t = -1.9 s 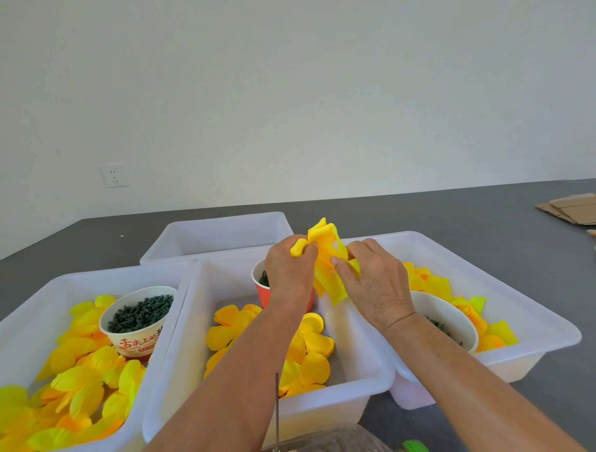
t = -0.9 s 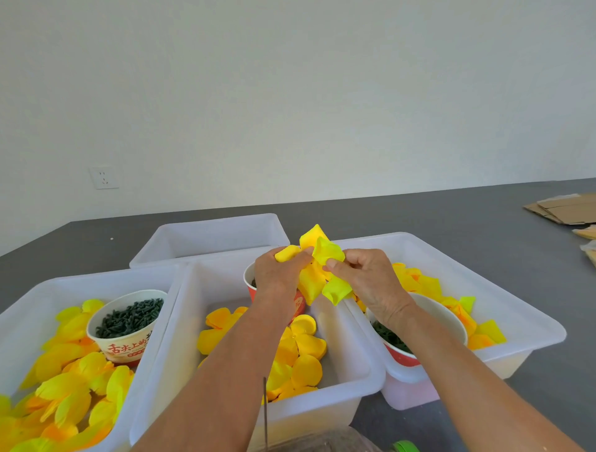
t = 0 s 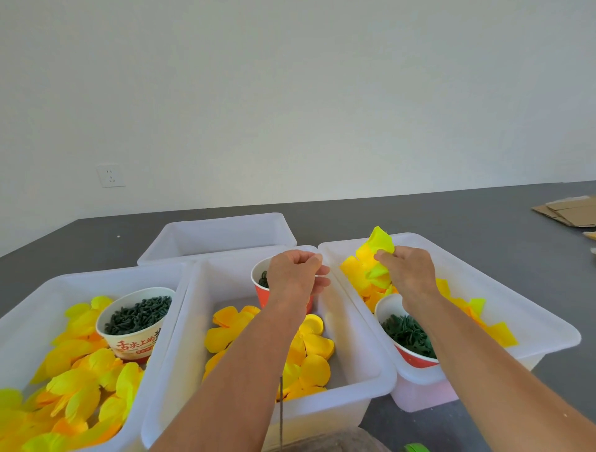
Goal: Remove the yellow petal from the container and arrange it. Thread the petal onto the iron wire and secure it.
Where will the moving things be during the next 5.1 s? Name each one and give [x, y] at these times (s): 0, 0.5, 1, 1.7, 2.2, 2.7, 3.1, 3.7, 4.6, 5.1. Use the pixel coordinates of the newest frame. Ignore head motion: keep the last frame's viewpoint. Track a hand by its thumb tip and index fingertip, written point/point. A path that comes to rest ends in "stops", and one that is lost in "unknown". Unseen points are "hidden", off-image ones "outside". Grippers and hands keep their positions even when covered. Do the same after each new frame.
stack of yellow-orange fabric petals: [361, 267] [379, 292] stops
pointed yellow-green fabric petal: [380, 255] [359, 258] [341, 256] [344, 268] [357, 274] stops
left hand: [316, 254]/[321, 257] [355, 263]/[350, 254] [337, 251]/[337, 254] [332, 267]/[323, 258] [308, 257]/[309, 256] [306, 244]/[312, 247] [248, 271]/[256, 274] [104, 310]/[119, 303] [144, 295]/[131, 304] [202, 276]/[202, 272]
right hand: [376, 251]/[383, 268] [349, 244]/[342, 253] [350, 258]/[350, 243] [357, 258]/[359, 256] [391, 253]/[395, 249] [389, 249]/[385, 262] [377, 241]/[385, 262] [228, 278]/[238, 308] [228, 296]/[243, 320] [230, 265]/[222, 279]

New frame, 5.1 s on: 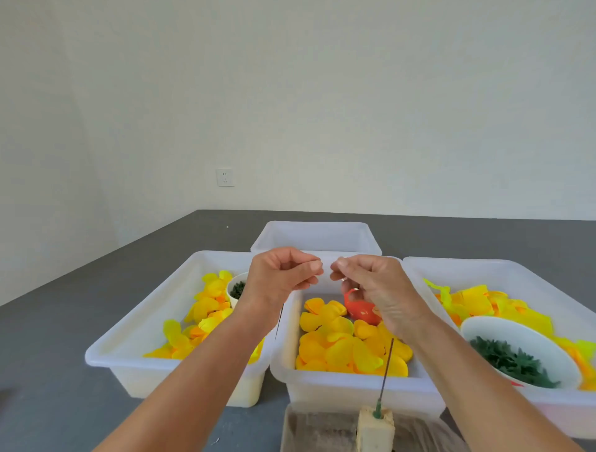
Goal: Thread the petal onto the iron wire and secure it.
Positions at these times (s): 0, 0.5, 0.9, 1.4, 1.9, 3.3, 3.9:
small dark green plastic bead: hidden [382, 287] [406, 295] [402, 325] [393, 335] [381, 396] [383, 392]
left hand: [317, 266]/[319, 263] [382, 297]/[384, 287] [382, 322]/[389, 316] [406, 360]/[404, 354] [404, 354]/[402, 355] [370, 373]/[388, 383] [232, 352]/[211, 342]
right hand: [338, 261]/[331, 271] [380, 288]/[367, 286] [408, 297]/[398, 299] [408, 319]/[399, 320] [392, 321]/[391, 327] [364, 403]/[367, 400] [369, 406]/[373, 408]

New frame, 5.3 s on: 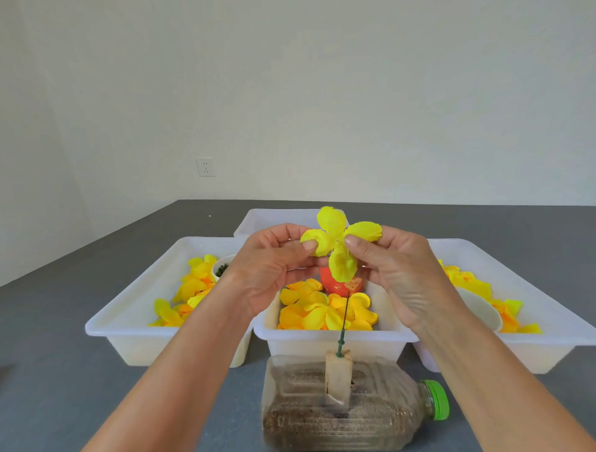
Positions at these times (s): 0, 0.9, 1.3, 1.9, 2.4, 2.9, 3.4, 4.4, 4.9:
rounded four-lobed yellow petal: [340, 242] [360, 249] [352, 227] [347, 252] [350, 271] [349, 276] [353, 283] [346, 307] [343, 331]
left hand: [318, 245]/[319, 240] [327, 241]/[340, 230] [340, 243]/[337, 226] [337, 247]/[333, 246] [336, 271]/[340, 260] [344, 286]/[347, 279] [347, 295]/[350, 289] [332, 293]/[341, 293] [326, 319]/[335, 319]
right hand: [345, 239]/[339, 242] [369, 244]/[365, 230] [360, 231]/[363, 240] [351, 260]/[359, 254] [358, 282]/[355, 268] [348, 286]/[353, 282] [353, 302]/[358, 285] [355, 305]/[351, 299] [351, 328]/[346, 326]

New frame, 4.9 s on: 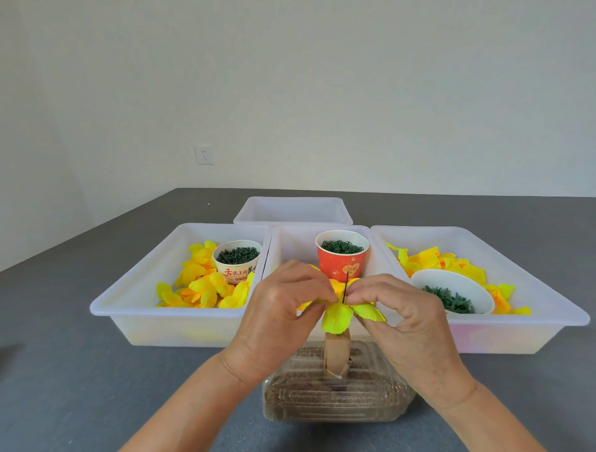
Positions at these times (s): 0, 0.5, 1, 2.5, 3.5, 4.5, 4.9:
rounded four-lobed yellow petal: [342, 310] [342, 323] [339, 334] [339, 341] stops
green plastic cage-shaped petal support: hidden hidden hidden hidden hidden [357, 240] [356, 264]
left hand: [325, 298]/[334, 298] [333, 305]/[334, 307] [332, 312]/[333, 323] [339, 264]/[341, 274] [310, 248]/[305, 261] [331, 243]/[337, 250] [354, 288]/[354, 282]
right hand: [350, 307]/[345, 304] [353, 327]/[342, 314] [345, 336]/[341, 330] [354, 249]/[351, 250] [333, 244]/[339, 244] [357, 249]/[353, 236] [360, 279]/[350, 257]

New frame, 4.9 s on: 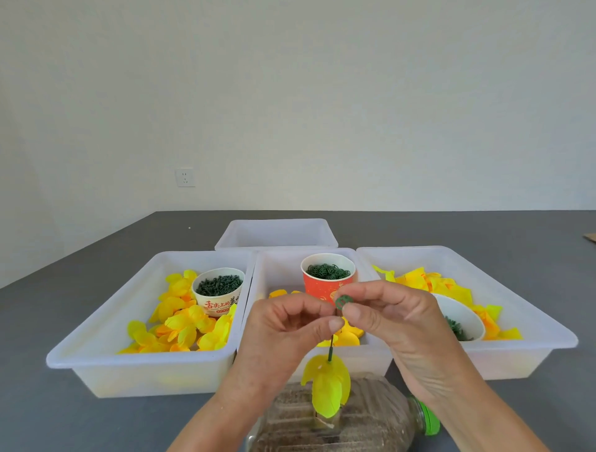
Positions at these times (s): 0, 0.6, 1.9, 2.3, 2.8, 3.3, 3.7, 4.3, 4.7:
green plastic cage-shaped petal support: [344, 303] [334, 313] [334, 318] [330, 331] [331, 351] [327, 353] [328, 357] stops
left hand: [343, 328]/[342, 319] [344, 331]/[337, 330] [344, 336]/[338, 335] [318, 325]/[324, 334] [330, 347]/[330, 347] [327, 359]/[325, 344] [325, 363]/[322, 344] [330, 350]/[332, 351] [337, 359]/[336, 364]
right hand: [349, 320]/[337, 294] [332, 330]/[326, 304] [335, 339]/[330, 312] [330, 352]/[326, 330] [327, 372]/[323, 355] [327, 368]/[322, 357] [322, 370]/[322, 361] [329, 361]/[331, 358] [333, 365]/[330, 360]

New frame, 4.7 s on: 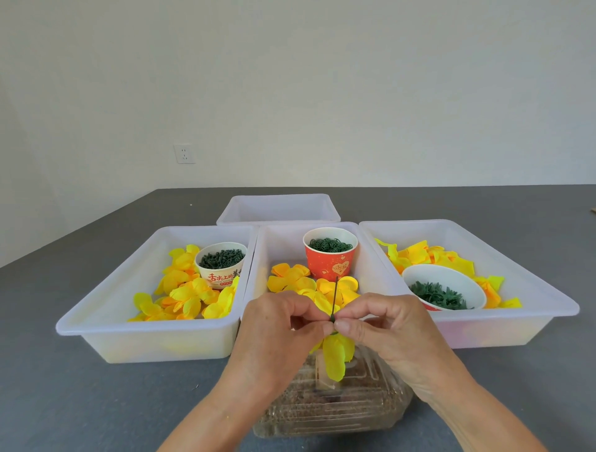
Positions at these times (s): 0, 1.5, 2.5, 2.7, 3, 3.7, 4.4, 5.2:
rounded multi-lobed yellow petal: [331, 293] [331, 293] [331, 293] [331, 293] [331, 293] [331, 293] [313, 283] [315, 270]
left hand: [338, 325]/[337, 329] [332, 330]/[331, 333] [327, 327]/[332, 329] [333, 329]/[334, 331] [334, 328]/[332, 336] [305, 290]/[304, 281] [316, 305]/[303, 273] [308, 275]/[310, 268]
right hand: [334, 330]/[331, 325] [330, 332]/[322, 329] [340, 331]/[329, 327] [334, 338]/[327, 331] [329, 337]/[329, 331] [324, 303]/[324, 286] [337, 285]/[339, 289] [327, 265]/[328, 255]

